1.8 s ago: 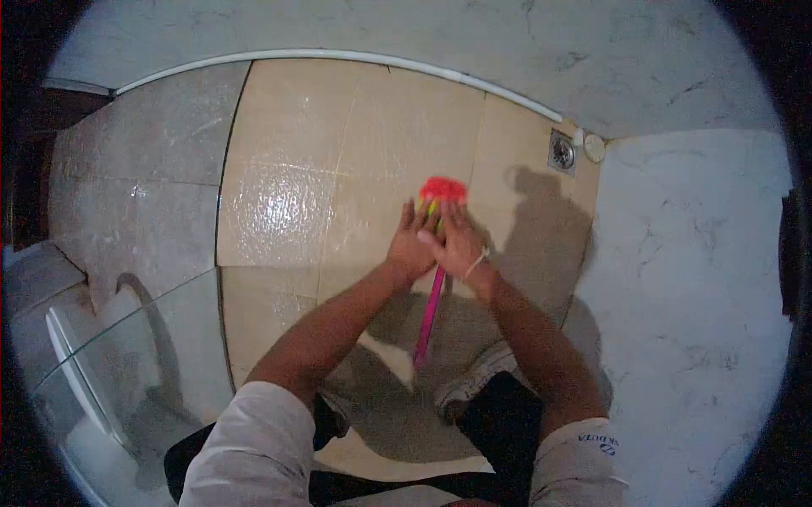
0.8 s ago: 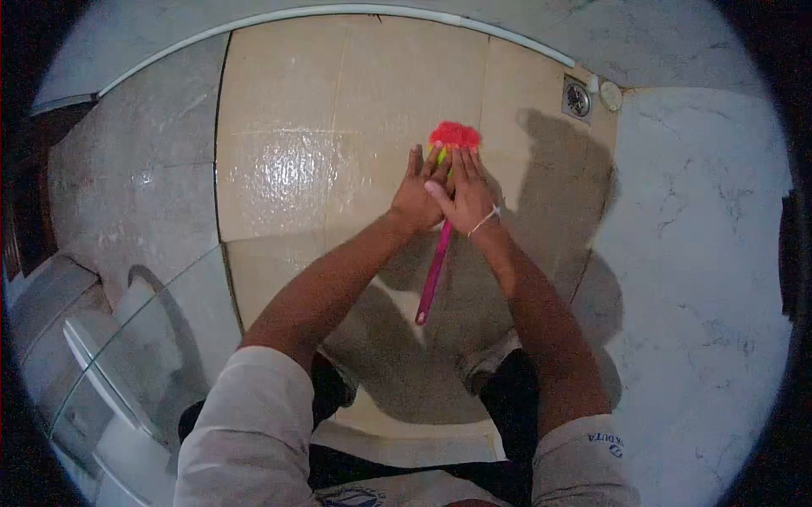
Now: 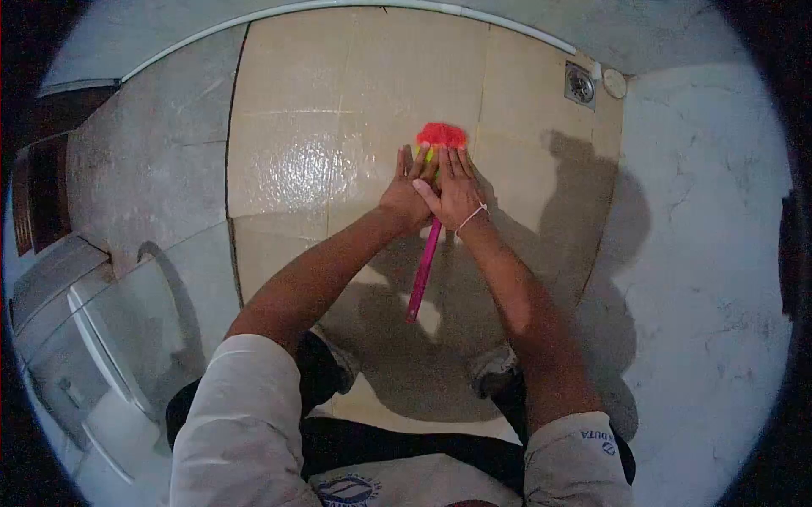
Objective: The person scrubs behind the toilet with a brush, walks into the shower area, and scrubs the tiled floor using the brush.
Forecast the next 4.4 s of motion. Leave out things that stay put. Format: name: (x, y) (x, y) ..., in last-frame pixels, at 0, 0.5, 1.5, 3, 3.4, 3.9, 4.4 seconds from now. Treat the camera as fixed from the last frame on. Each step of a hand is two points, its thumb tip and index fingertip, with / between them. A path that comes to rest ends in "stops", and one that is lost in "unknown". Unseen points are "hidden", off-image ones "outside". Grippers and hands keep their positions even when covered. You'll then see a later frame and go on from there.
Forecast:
pink-handled scrub brush with red and yellow bristles: (438, 203) (424, 253) (398, 197) (375, 212) (371, 263) (365, 189) (367, 293)
left hand: (441, 215)/(447, 174) (428, 255)/(431, 218) (402, 197)/(407, 159) (383, 215)/(385, 174) (377, 256)/(377, 219) (371, 206)/(372, 158) (374, 293)/(365, 252)
right hand: (416, 190)/(446, 152) (403, 247)/(428, 203) (374, 177)/(403, 137) (352, 195)/(380, 153) (349, 245)/(372, 205) (339, 167)/(362, 128) (342, 280)/(355, 239)

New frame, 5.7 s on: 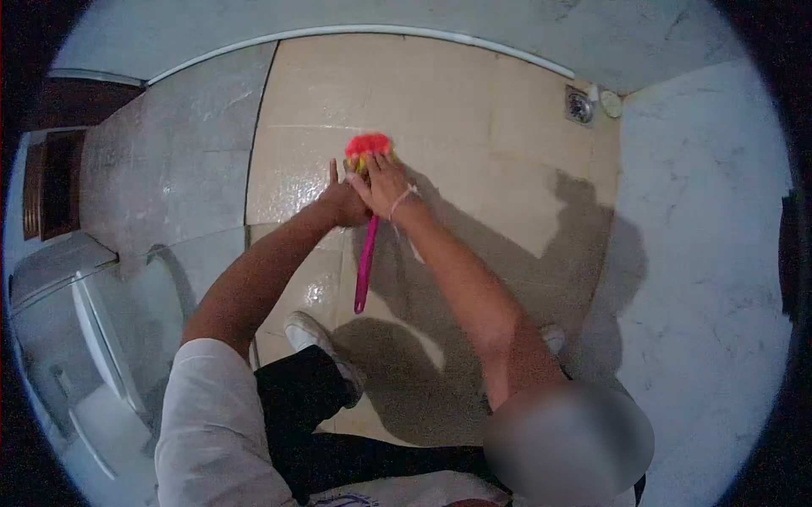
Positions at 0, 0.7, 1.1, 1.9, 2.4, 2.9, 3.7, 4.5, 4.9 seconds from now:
pink-handled scrub brush with red and yellow bristles: (374, 209) (498, 231) (476, 304) (490, 261) (481, 278) (499, 216) (516, 230) (533, 235) (516, 293)
left hand: (377, 219)/(380, 179) (501, 232)/(508, 194) (478, 297)/(488, 265) (492, 254)/(501, 223) (487, 272)/(498, 241) (501, 215)/(515, 183) (517, 231)/(533, 200) (537, 231)/(552, 204) (529, 289)/(542, 259)
right hand: (352, 181)/(372, 154) (488, 204)/(506, 180) (466, 285)/(487, 254) (478, 239)/(501, 208) (479, 255)/(501, 228) (495, 185)/(515, 168) (516, 202)/(537, 184) (536, 206)/(552, 190) (517, 271)/(538, 251)

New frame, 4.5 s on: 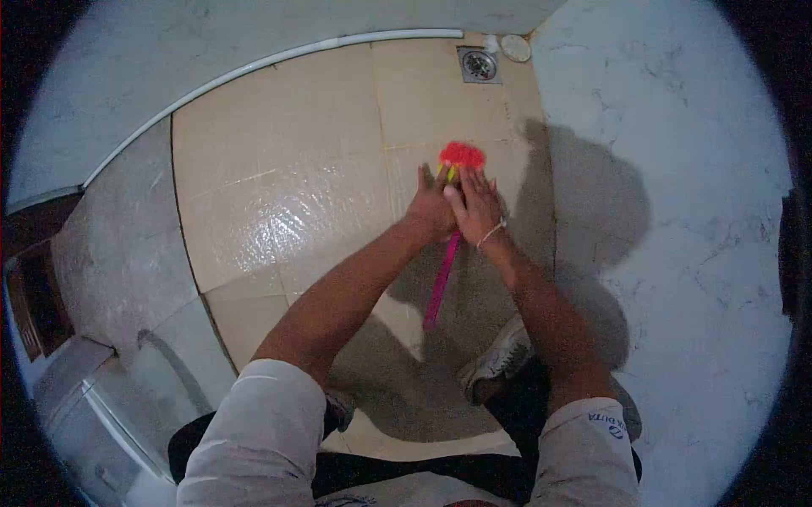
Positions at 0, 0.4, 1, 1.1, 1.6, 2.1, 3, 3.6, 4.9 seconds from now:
pink-handled scrub brush with red and yellow bristles: (458, 222) (458, 287) (453, 285) (453, 283) (460, 274) (460, 300) (459, 229) (478, 268) (489, 211)
left hand: (461, 215)/(470, 181) (471, 278)/(476, 243) (455, 274)/(467, 245) (452, 273)/(463, 246) (461, 269)/(471, 233) unknown
right hand: (448, 192)/(466, 166) (450, 265)/(471, 235) (447, 253)/(467, 228) (445, 255)/(467, 232) (449, 246)/(469, 220) (453, 271)/(469, 242) (458, 199)/(473, 175) (480, 244)/(498, 217) (492, 181)/(505, 159)

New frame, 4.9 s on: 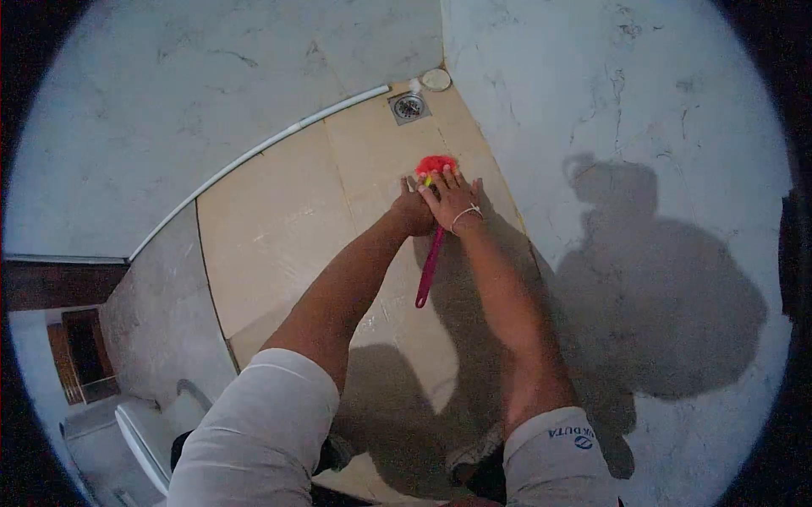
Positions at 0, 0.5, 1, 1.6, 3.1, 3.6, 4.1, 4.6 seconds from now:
pink-handled scrub brush with red and yellow bristles: (439, 222) (460, 310) (462, 309) (394, 269) (326, 163) (351, 171) (373, 171) (366, 132)
left hand: (437, 227)/(446, 192) (464, 313)/(472, 275) (458, 313)/(468, 277) (400, 253)/(390, 229) (340, 237)/(335, 216) stops
right hand: (424, 192)/(439, 172) (447, 286)/(461, 258) unknown

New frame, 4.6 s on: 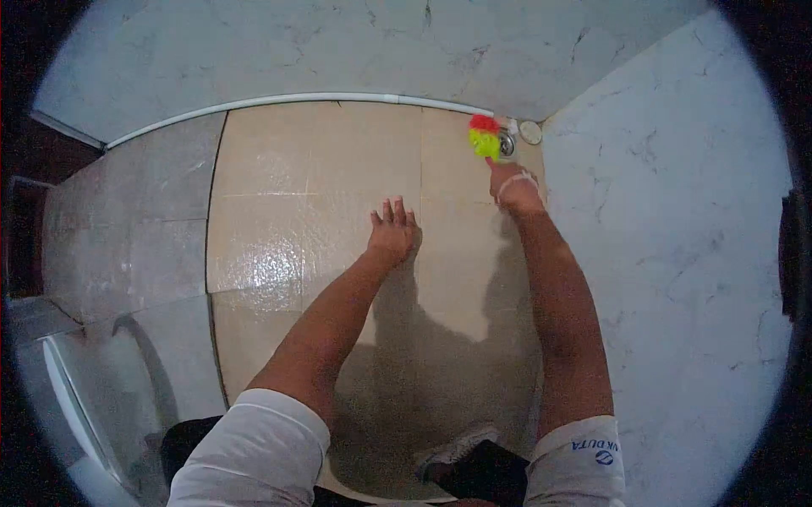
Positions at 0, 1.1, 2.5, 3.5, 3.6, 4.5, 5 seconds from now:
pink-handled scrub brush with red and yellow bristles: (490, 158) (449, 157) (527, 182) (521, 233) (522, 232) (536, 155) (533, 213)
left hand: (410, 234)/(409, 210) (411, 243)/(412, 211) (396, 238)/(409, 212) (394, 245)/(407, 208) (396, 246)/(409, 208) (401, 234)/(409, 211) (406, 231)/(410, 209)
right hand: (496, 176)/(499, 176) (455, 172)/(461, 180) (528, 210)/(528, 211) (533, 254)/(536, 254) (531, 252)/(535, 255) (538, 170)/(540, 168) (541, 225)/(541, 212)

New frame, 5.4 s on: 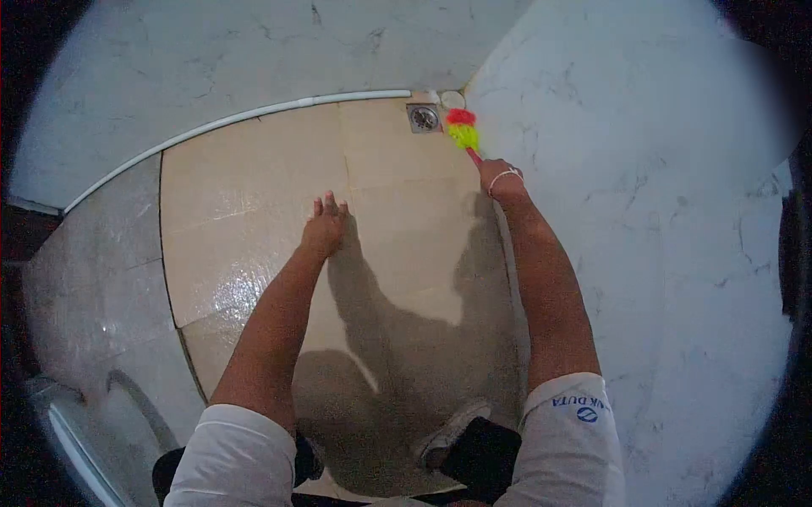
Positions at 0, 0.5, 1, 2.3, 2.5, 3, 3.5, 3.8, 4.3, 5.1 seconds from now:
pink-handled scrub brush with red and yellow bristles: (472, 152) (505, 266) (503, 263) (489, 185) (477, 157) (509, 280) (491, 191) (506, 285) (487, 196) (513, 335)
left hand: (335, 237)/(342, 203) (348, 236)/(354, 204) (482, 289)/(489, 256) (461, 273)/(466, 249) (449, 279)/(448, 254) (475, 292)/(481, 271) (463, 308)/(470, 285) (470, 321)/(476, 301) (470, 331)/(474, 311) (473, 341)/(484, 319)
right hand: (485, 177)/(488, 177) (527, 299)/(522, 286) (513, 295)/(513, 288) (494, 186)/(497, 183) (485, 172)/(490, 165) (524, 304)/(513, 280) (496, 222)/(500, 222) (518, 324)/(518, 314) (490, 222)/(492, 213) (534, 379)/(530, 359)

